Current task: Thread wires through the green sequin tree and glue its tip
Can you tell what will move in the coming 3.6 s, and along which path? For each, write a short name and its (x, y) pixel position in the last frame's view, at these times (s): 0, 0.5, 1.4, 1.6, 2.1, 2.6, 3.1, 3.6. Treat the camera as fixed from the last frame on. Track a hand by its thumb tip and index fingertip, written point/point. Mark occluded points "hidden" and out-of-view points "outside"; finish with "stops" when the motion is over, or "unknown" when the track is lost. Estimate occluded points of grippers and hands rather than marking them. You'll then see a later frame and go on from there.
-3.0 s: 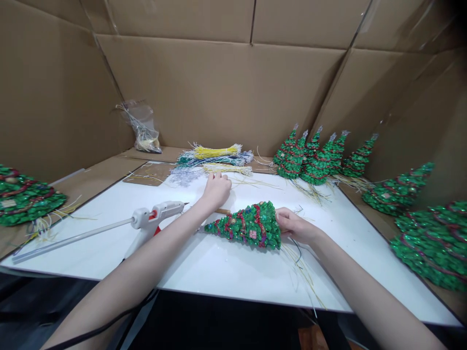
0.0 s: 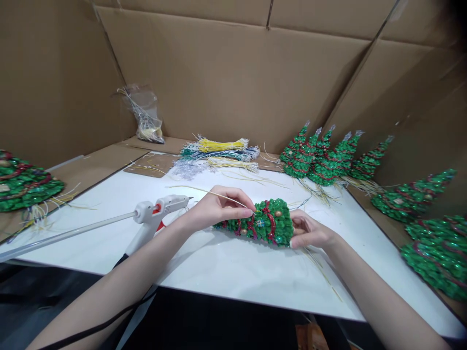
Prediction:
green sequin tree with red garland: (261, 222) (262, 224) (266, 230) stops
yellow and white wire: (212, 193) (210, 201) (199, 220) (199, 222) (199, 246) (200, 265) (194, 258) (190, 253)
left hand: (253, 214)/(253, 213) (253, 217)/(253, 214) (256, 222)/(262, 216) (258, 223)/(264, 218) (259, 227)/(270, 228) (255, 226)/(258, 233) (261, 226)/(261, 233) (257, 222)/(268, 217)
right hand: (293, 248)/(285, 236) (290, 216)/(288, 230) (294, 243)/(279, 239) (296, 245)/(282, 241) (300, 253)/(280, 241) (294, 241)/(277, 236) stops

